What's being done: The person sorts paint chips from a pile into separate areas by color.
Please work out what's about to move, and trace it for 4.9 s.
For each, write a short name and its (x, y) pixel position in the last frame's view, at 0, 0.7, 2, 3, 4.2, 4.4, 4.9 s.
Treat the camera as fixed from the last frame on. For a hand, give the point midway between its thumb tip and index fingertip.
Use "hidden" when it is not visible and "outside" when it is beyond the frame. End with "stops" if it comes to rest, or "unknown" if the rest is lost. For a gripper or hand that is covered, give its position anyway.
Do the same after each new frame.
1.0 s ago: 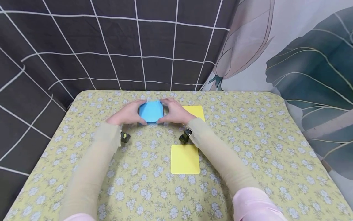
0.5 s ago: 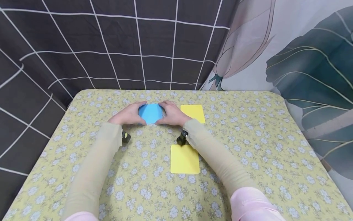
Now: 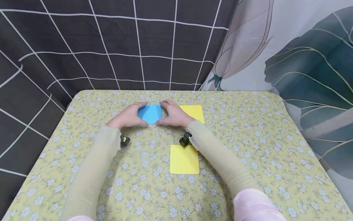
left hand: (149, 113) (157, 116) (168, 127) (175, 138) (182, 155) stops
right hand: (159, 112) (165, 111) (177, 114) (186, 122) (192, 143) (192, 146) (192, 153)

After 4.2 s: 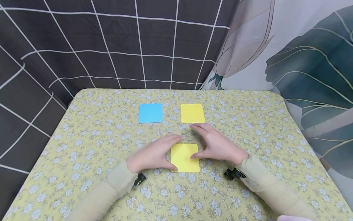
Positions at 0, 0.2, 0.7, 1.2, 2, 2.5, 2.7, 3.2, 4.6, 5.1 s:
yellow square paint chip: (185, 158) (185, 158) (185, 158) (185, 158) (185, 158) (184, 156) (185, 153) (187, 147) (193, 116) (193, 112)
left hand: (182, 154) (183, 155) (182, 156) (183, 156) (183, 157) (183, 157) (182, 154) (182, 148) (189, 117) (190, 112)
right hand: (193, 141) (193, 145) (193, 152) (192, 155) (192, 159) (192, 158) (193, 154) (195, 148) (198, 116) (199, 111)

